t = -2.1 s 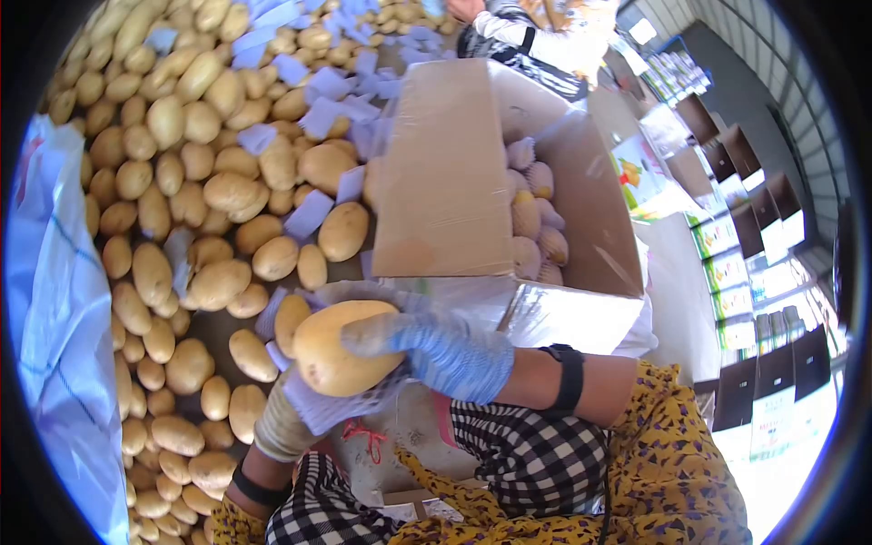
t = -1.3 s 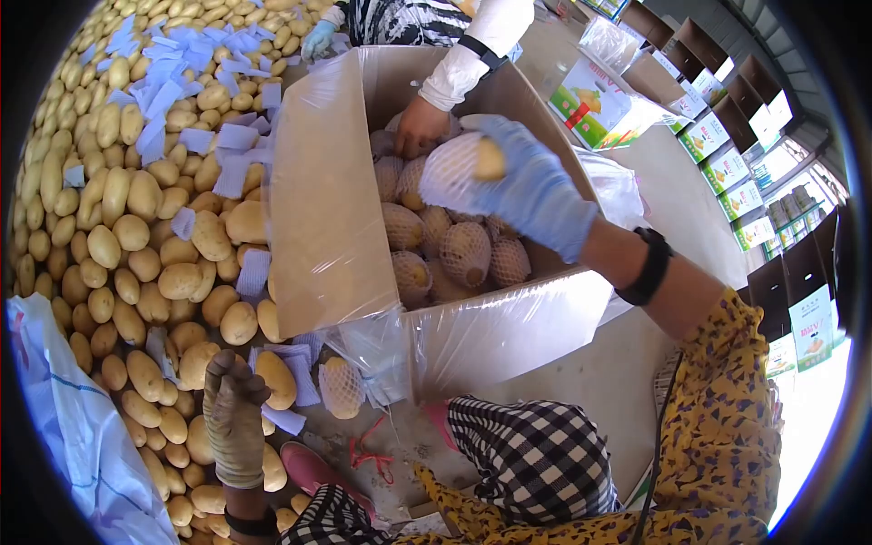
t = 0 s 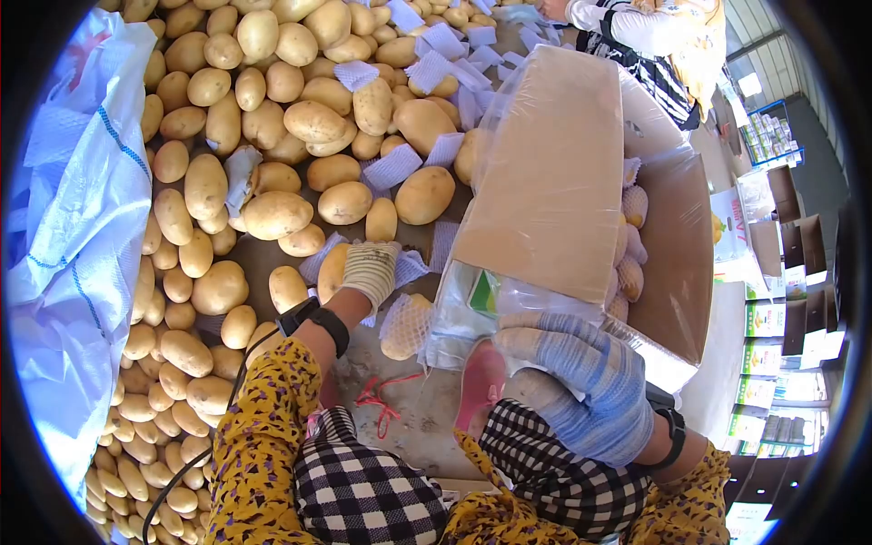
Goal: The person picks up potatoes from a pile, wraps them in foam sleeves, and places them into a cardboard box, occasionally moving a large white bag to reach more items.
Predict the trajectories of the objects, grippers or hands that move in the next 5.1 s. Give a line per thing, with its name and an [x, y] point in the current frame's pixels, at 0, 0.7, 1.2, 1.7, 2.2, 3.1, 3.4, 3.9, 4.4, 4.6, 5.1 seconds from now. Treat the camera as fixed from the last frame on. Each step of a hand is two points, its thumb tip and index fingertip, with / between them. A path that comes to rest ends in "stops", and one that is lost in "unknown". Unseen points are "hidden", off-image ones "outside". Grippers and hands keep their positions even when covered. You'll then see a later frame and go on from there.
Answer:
yellow potato: [345, 203] [345, 203] [345, 203] [345, 203] [344, 192] [506, 330] [521, 304] [735, 239] [570, 293] hidden hidden
purple foam sleeve: [375, 297] [471, 337] [430, 338] [447, 308] [445, 344] [491, 410] [470, 285] [754, 245] [585, 290] hidden hidden
left hand: [392, 269]/[391, 250] [470, 350]/[486, 279] [440, 334]/[462, 296] [449, 304]/[476, 274] [361, 205]/[362, 183] [387, 275]/[441, 241] [461, 337]/[441, 260] [447, 240]/[452, 203] [445, 244]/[446, 223] [395, 239]/[396, 225] [404, 267]/[411, 255]
right hand: [522, 378]/[509, 343] [492, 336]/[481, 271] [478, 358]/[447, 299] [481, 353]/[472, 282] [483, 352]/[481, 286] [589, 326]/[513, 269] [587, 356]/[560, 236] [727, 255]/[752, 214] [605, 336]/[585, 314] [619, 308]/[605, 299] [643, 316]/[638, 292]

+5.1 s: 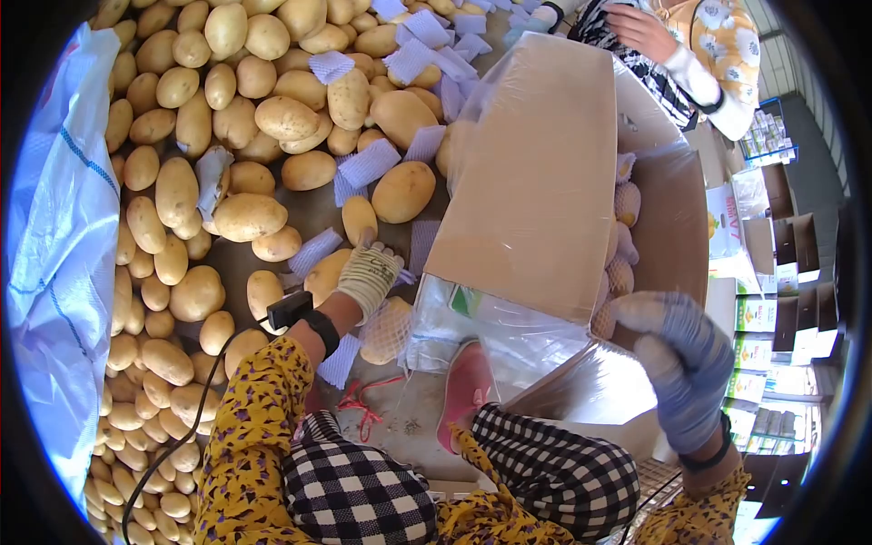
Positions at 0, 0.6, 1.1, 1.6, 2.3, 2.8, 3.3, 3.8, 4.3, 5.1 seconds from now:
yellow potato: [360, 221] [360, 221] [348, 215] [338, 219] [472, 358] [702, 271] [625, 263] stops
purple foam sleeve: [398, 274] [442, 401] [423, 428] [427, 410] [403, 315] [692, 261] [626, 264] stops
purple foam sleeve: [313, 252] [313, 252] [313, 252] [313, 252] [313, 252] [313, 252] [313, 252] [332, 246] [401, 381] [398, 398]
left hand: [383, 267]/[390, 255] [433, 413]/[458, 302] [361, 246]/[368, 217] [340, 228]/[333, 199] [395, 381]/[410, 304] [443, 343]/[434, 303] [334, 295]/[332, 275] [321, 255]/[321, 240] [406, 347]/[419, 318] [289, 266]/[291, 250]
right hand: [636, 343]/[632, 316] [470, 437]/[437, 393] [470, 441]/[449, 378] [468, 414]/[448, 351] [510, 429]/[509, 295] [702, 290]/[741, 249] [666, 285]/[663, 262] [554, 381]/[546, 348] [444, 398]/[413, 345] [439, 392]/[415, 342]

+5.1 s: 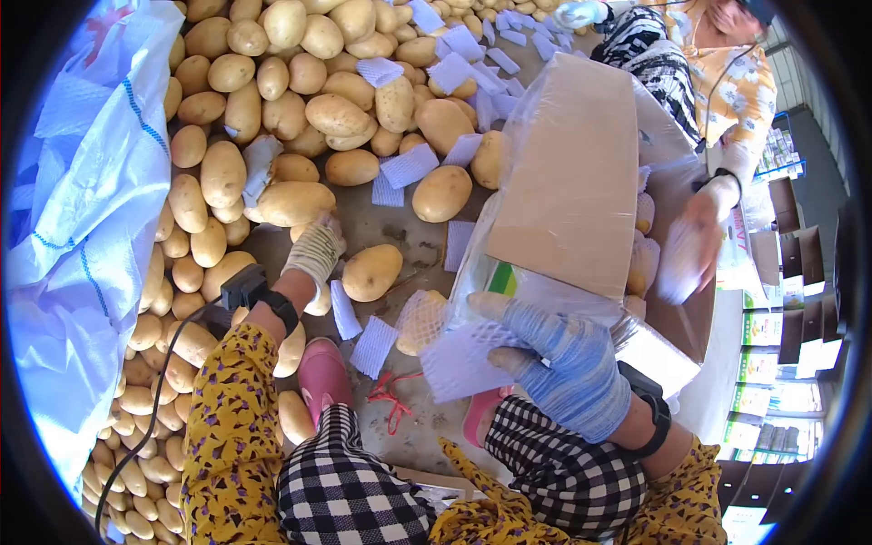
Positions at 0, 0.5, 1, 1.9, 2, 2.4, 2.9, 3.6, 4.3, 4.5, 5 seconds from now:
yellow potato: [308, 233] [424, 283] [511, 317] [643, 193] [644, 189] hidden hidden hidden hidden hidden hidden
purple foam sleeve: [467, 360] [467, 352] [467, 365] [643, 191] [644, 187] hidden hidden hidden hidden hidden hidden
yellow potato: [251, 317] [251, 317] [251, 317] [251, 317] [251, 317] [251, 317] [251, 317] [251, 317] [251, 317] [252, 309] [447, 320]
purple foam sleeve: [345, 309] [345, 309] [345, 309] [345, 309] [345, 309] [363, 358] [445, 342] [427, 350] [422, 376] stops
left hand: [330, 257]/[333, 241] [435, 342]/[406, 251] [454, 301]/[465, 272] [404, 275]/[402, 265] [378, 285]/[375, 269] [362, 338]/[369, 330] [412, 347]/[418, 322] [396, 350]/[410, 325] [259, 331]/[234, 309] [262, 321]/[236, 300] [347, 289]/[382, 273]
right hand: [500, 356]/[485, 307] [510, 329]/[473, 292] [557, 331]/[508, 263] [648, 207]/[652, 190] [661, 195]/[661, 176] [669, 295]/[671, 257] [484, 376]/[467, 322] [425, 369]/[424, 281] [450, 366]/[423, 320] [451, 371]/[426, 335] [481, 317]/[440, 280]

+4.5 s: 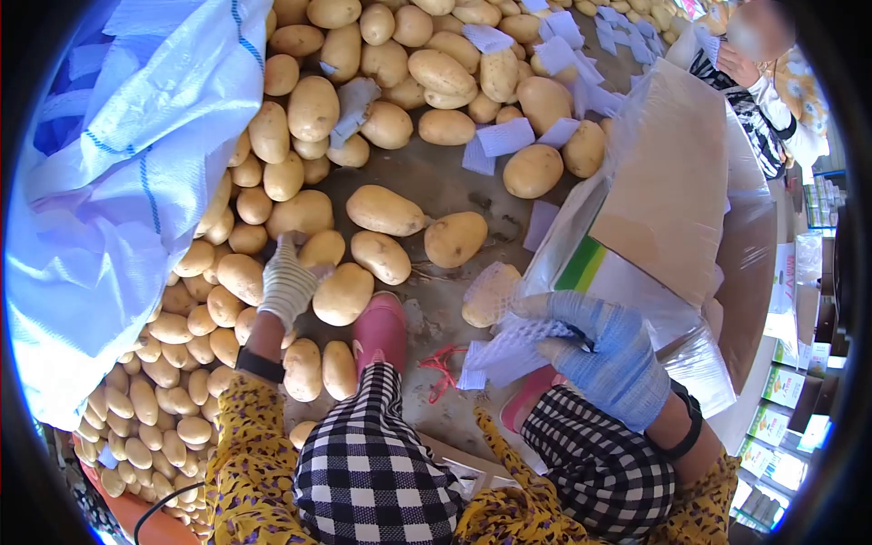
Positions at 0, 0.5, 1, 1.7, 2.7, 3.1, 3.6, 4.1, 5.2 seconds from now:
yellow potato: [322, 251] [568, 290] [674, 306] [762, 279] hidden hidden hidden hidden hidden
purple foam sleeve: [515, 349] [601, 354] [706, 294] [763, 274] hidden hidden hidden hidden hidden
purple foam sleeve: [473, 371] [473, 371] [473, 371] [473, 371] [473, 371] [473, 371] [534, 329] [495, 331] [559, 364]
left hand: [330, 264]/[305, 239] [473, 238]/[497, 232] [576, 304]/[579, 250] [564, 258]/[544, 227] [513, 256]/[506, 241] [473, 355]/[480, 340] [517, 337]/[524, 312] [496, 325]/[509, 297] [517, 352]/[539, 242]
right hand: [546, 346]/[529, 304] [614, 291]/[563, 249] [678, 333]/[686, 244] [769, 271]/[772, 268] [725, 181]/[728, 172] [786, 256]/[782, 226] [628, 363]/[629, 308] [537, 350]/[520, 280] [583, 294]/[540, 261]

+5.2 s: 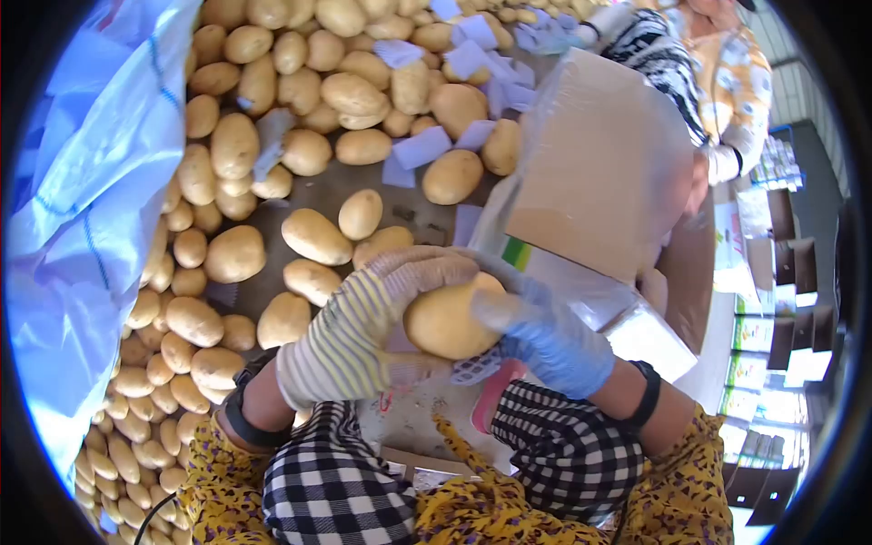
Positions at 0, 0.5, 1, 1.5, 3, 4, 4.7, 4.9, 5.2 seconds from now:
yellow potato: [454, 316] [546, 278] hidden hidden hidden hidden hidden hidden hidden
purple foam sleeve: [477, 362] [468, 270] hidden hidden hidden hidden hidden hidden hidden
yellow potato: [360, 214] [360, 214] [360, 214] [360, 214] [360, 214] [360, 214] [360, 214] [360, 214] [381, 189]
purple foam sleeve: [422, 147] [422, 147] [422, 147] [422, 147] [425, 151] [499, 325] [509, 314] [504, 333] [489, 346]
left hand: [438, 357]/[441, 251] [413, 290]/[419, 241] [460, 249]/[455, 218] [461, 224]/[455, 214] [417, 171]/[416, 140] [489, 321]/[503, 301] [509, 314]/[512, 306] [464, 235]/[465, 218] [380, 205]/[387, 169]
right hand: [485, 294]/[451, 267] [548, 299]/[534, 220] [707, 193]/[719, 182] [639, 174]/[648, 157] [560, 322]/[548, 277] [526, 363]/[532, 302] [520, 354]/[520, 289] [521, 346]/[515, 279] [528, 352]/[507, 320]

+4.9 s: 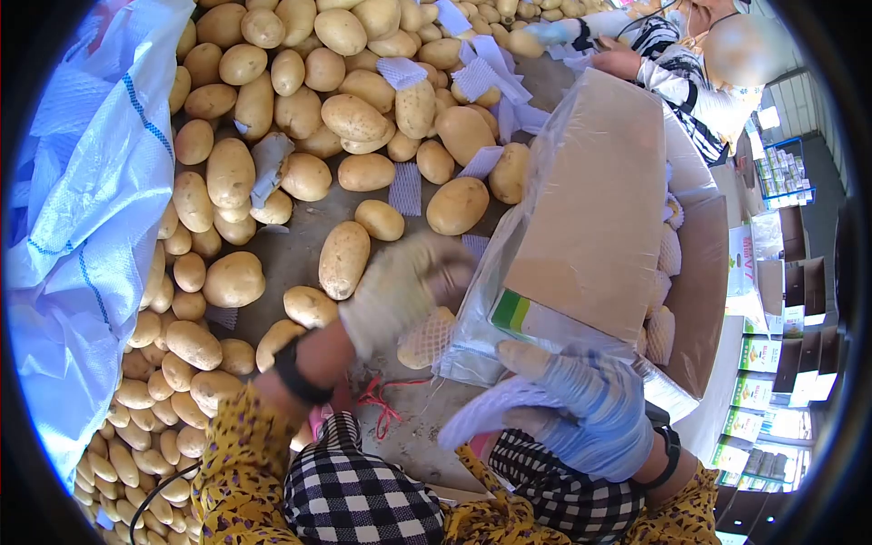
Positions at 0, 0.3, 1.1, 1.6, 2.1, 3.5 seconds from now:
yellow potato: [380, 219] [384, 217] [586, 426] [736, 332] [622, 273] hidden
purple foam sleeve: [490, 409] [476, 416] [578, 498] [752, 335] [641, 272] hidden
left hand: [462, 286]/[464, 264] [382, 236]/[389, 198] [541, 429]/[532, 352] [664, 408]/[621, 363] [309, 439]/[294, 422] [216, 457]/[208, 435]
right hand: [508, 418]/[505, 358] [517, 419]/[495, 393] [691, 425]/[608, 352] [740, 356]/[768, 307] [654, 307]/[646, 277] outside/[550, 524]

